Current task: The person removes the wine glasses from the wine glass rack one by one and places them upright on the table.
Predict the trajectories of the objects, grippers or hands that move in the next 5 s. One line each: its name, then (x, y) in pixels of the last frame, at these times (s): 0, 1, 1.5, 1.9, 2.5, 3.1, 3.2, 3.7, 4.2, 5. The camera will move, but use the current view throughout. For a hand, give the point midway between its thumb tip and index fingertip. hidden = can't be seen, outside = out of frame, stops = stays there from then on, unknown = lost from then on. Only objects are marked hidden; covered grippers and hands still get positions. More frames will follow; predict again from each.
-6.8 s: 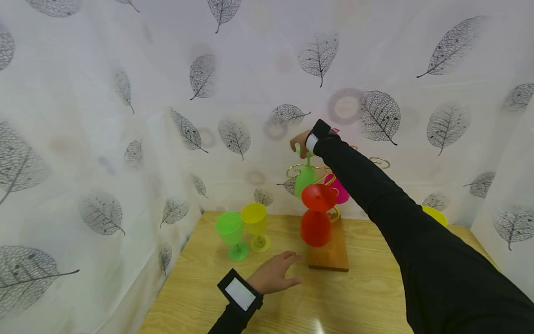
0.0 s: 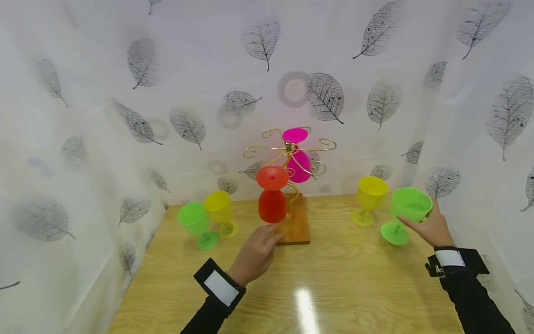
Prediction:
green plastic wine glass: (407, 211) (396, 204) (370, 222) stops
red plastic wine glass: (272, 198) (272, 198) (272, 198) (268, 198) (268, 198) (266, 194) (264, 192) (272, 181) (282, 186) (263, 209)
left hand: (279, 242) (279, 243) (278, 245) (278, 247) (274, 250) (273, 247) (272, 247) (270, 246) (275, 245) (274, 229)
right hand: (413, 205) (408, 195) (355, 171) (270, 182) (264, 187) (258, 179) (256, 177) (264, 162) (279, 171) (300, 214)

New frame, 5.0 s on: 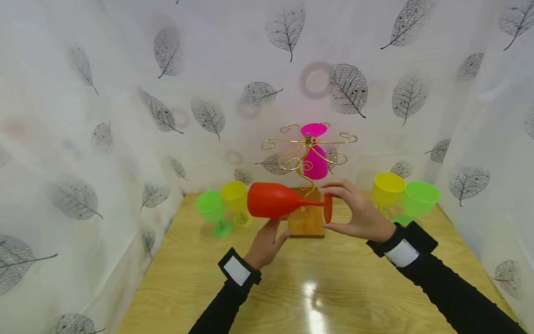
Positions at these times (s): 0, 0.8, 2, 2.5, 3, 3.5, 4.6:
red plastic wine glass: (282, 201) (279, 206) (230, 228) stops
pink plastic wine glass: (315, 156) (315, 156) (315, 156) (315, 156) (315, 156) (313, 156) (323, 144)
left hand: (291, 222) (273, 203) (228, 224) (225, 223) (317, 239) (314, 246) (311, 251)
right hand: (321, 208) (310, 222) (331, 234) (351, 210) (317, 127) (311, 135) (324, 117)

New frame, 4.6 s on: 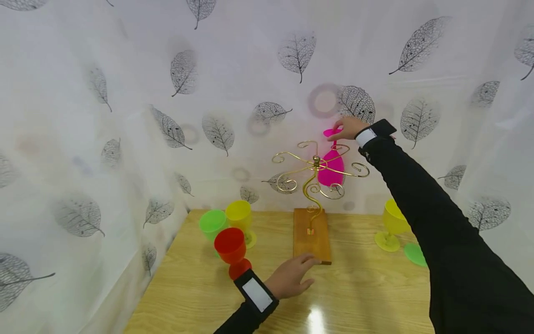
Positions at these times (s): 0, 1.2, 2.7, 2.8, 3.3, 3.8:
pink plastic wine glass: (331, 162) (374, 198) (334, 271) (332, 268) (317, 250) (322, 256)
left hand: (318, 272) (314, 265) (337, 282) (333, 276) (322, 249) (327, 252)
right hand: (332, 136) (383, 170) (329, 223) (328, 221) (320, 234) (315, 250)

